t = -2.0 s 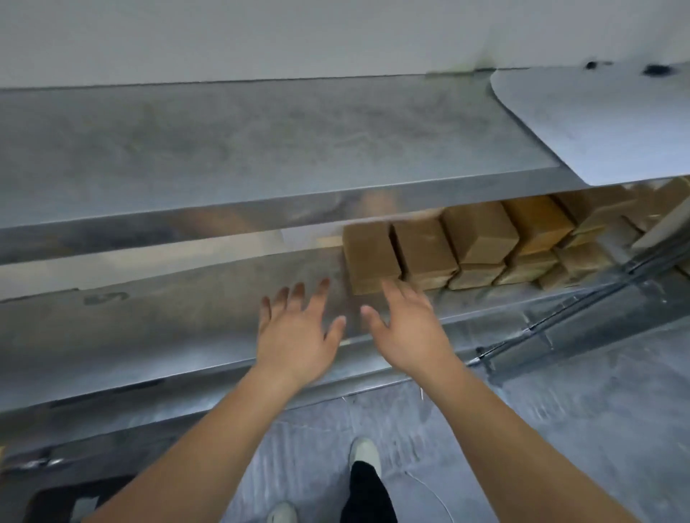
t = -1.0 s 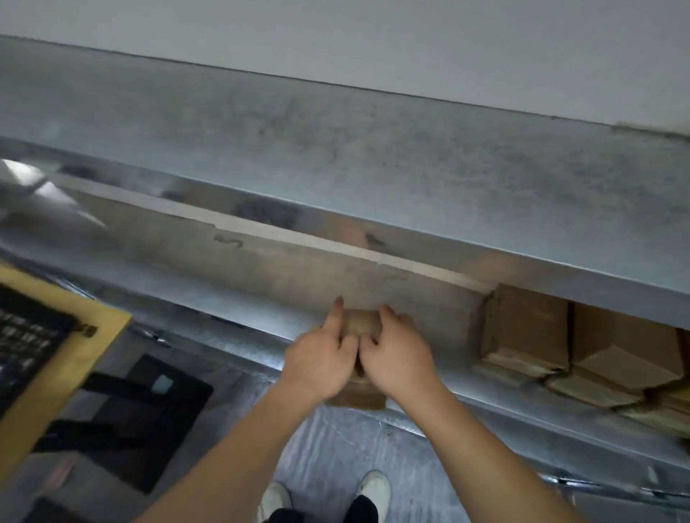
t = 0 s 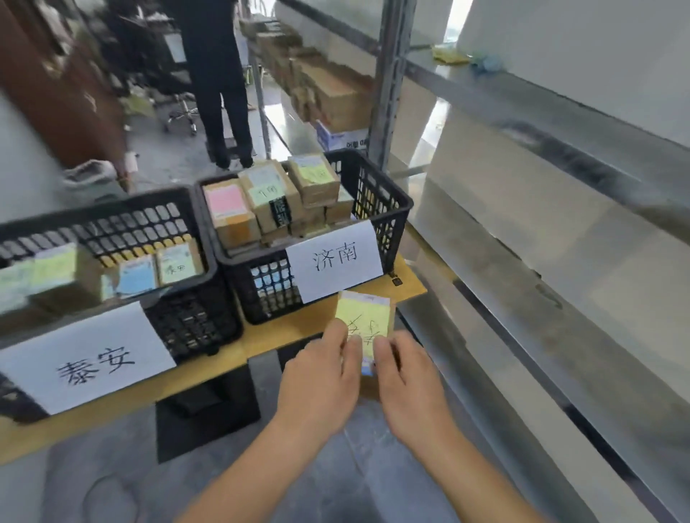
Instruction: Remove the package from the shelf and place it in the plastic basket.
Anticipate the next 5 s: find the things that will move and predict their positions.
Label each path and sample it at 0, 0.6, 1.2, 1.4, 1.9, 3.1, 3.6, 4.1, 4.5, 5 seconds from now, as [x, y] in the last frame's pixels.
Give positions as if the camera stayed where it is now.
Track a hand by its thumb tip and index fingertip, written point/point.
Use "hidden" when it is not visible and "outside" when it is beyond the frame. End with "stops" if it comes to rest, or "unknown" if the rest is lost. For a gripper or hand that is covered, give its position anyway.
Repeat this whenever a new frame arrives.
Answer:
small cardboard box with yellow note: [364, 329] [246, 258] [143, 248] [112, 244] [100, 259] hidden hidden hidden hidden hidden
left hand: [355, 336]/[345, 348] [254, 279]/[228, 254] [127, 264]/[90, 235] [75, 259]/[43, 233] [54, 267]/[38, 251] [335, 302]/[342, 256] [583, 423]/[584, 367] outside outside outside
right hand: [380, 341]/[379, 361] [268, 268]/[261, 249] [163, 245]/[161, 236] [131, 238]/[140, 231] [108, 253]/[117, 248] [380, 312]/[415, 288] [627, 466]/[675, 459] outside outside outside

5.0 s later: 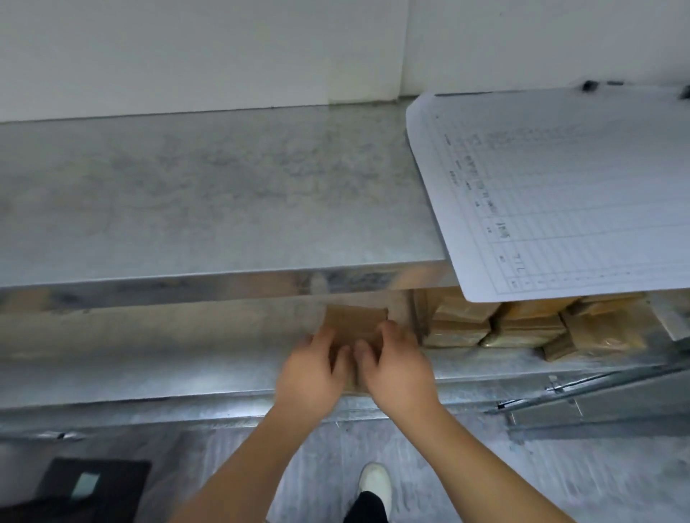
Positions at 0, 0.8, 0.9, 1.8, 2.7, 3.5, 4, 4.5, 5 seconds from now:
cardboard box with yellow note marked 1100: [354, 336] [84, 486] outside hidden hidden hidden hidden hidden hidden
left hand: [345, 348]/[336, 337] outside outside unknown
right hand: [360, 344]/[376, 341] [48, 490]/[59, 423] outside unknown

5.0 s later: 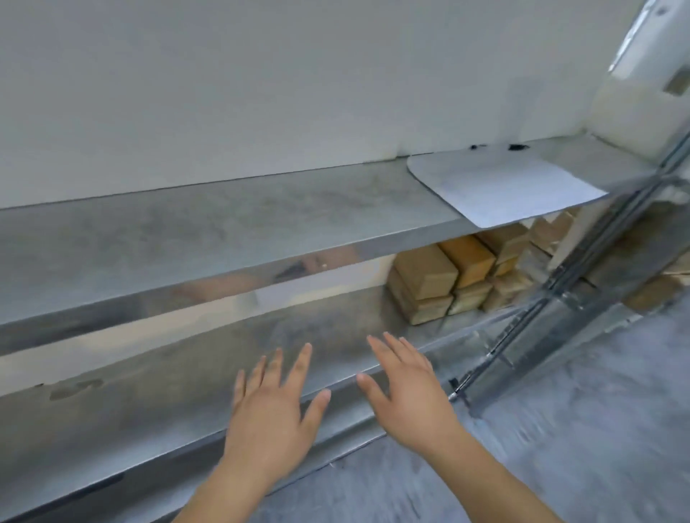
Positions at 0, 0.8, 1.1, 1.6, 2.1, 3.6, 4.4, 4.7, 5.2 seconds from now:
cardboard box with yellow note and blue-white label: [425, 271] [446, 284] [444, 283] [378, 386] outside hidden hidden hidden hidden
left hand: [325, 390]/[306, 339] [436, 268]/[433, 277] [430, 275]/[424, 276] [343, 370]/[314, 352] outside unknown
right hand: [358, 370]/[368, 331] [453, 273]/[447, 284] [441, 273]/[439, 270] [360, 362]/[339, 336] outside unknown

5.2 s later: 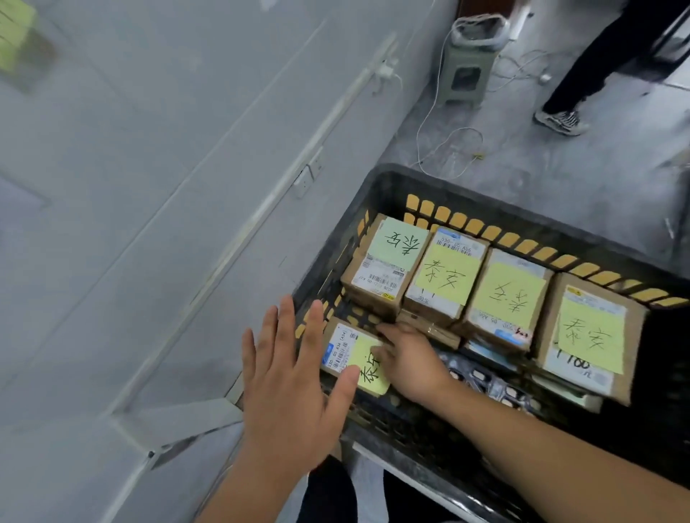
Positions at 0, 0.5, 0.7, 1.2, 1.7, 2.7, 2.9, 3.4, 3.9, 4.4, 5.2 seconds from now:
cardboard box with yellow note and blue-white label: [358, 358] [348, 416] stops
left hand: [350, 364]/[318, 306] [405, 408]/[416, 328] outside/[521, 414] unknown
right hand: [374, 350]/[377, 326] [475, 399]/[505, 346] outside/[625, 501] unknown

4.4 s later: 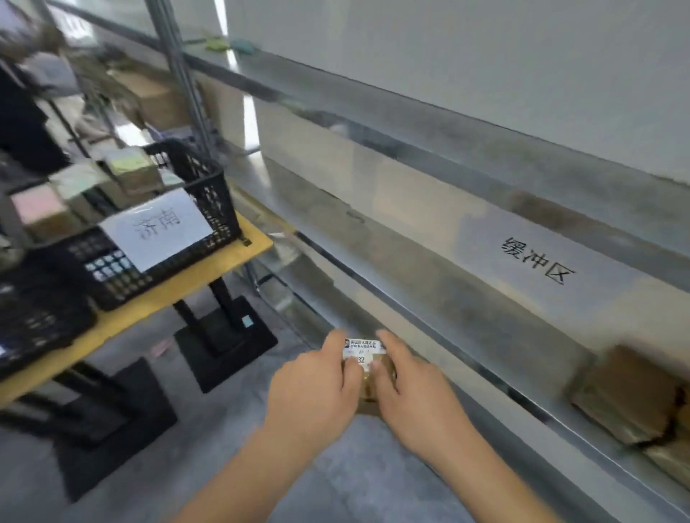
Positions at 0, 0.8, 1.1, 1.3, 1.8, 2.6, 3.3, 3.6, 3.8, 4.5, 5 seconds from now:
cardboard box with boldly lettered yellow note: [364, 372] [125, 290] [38, 271] outside outside outside outside stops
left hand: [349, 351]/[347, 331] [127, 299]/[97, 276] [29, 280]/outside outside outside outside outside outside outside/[18, 218] [377, 323]/[399, 288] [592, 358]/[608, 333]
right hand: [376, 359]/[378, 324] [146, 301]/[146, 282] [69, 282]/[65, 264] outside outside outside outside outside [43, 253]/[85, 228] [416, 354]/[458, 337] [632, 409]/[683, 419]

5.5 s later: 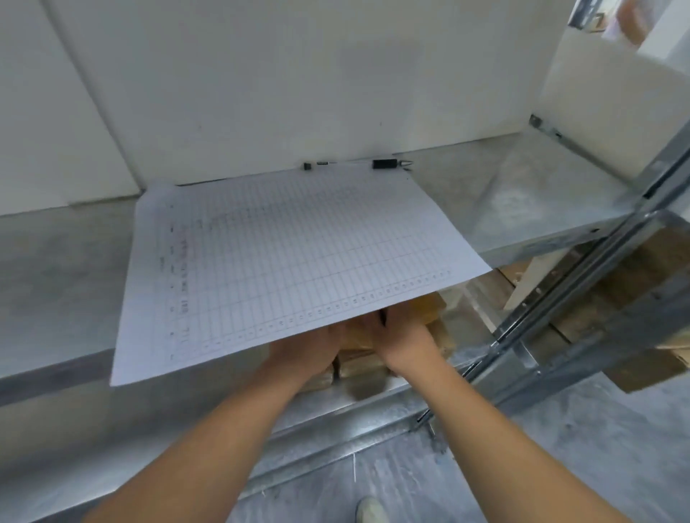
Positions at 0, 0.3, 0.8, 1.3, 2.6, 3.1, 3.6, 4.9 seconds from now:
orange-taped box with yellow note: [359, 332] [364, 334] outside outside hidden hidden hidden hidden
left hand: [343, 309]/[335, 306] [355, 324]/[350, 333] [224, 461]/[207, 478] unknown
right hand: [365, 309]/[375, 305] [370, 322]/[373, 325] [233, 454]/[259, 440] outside unknown

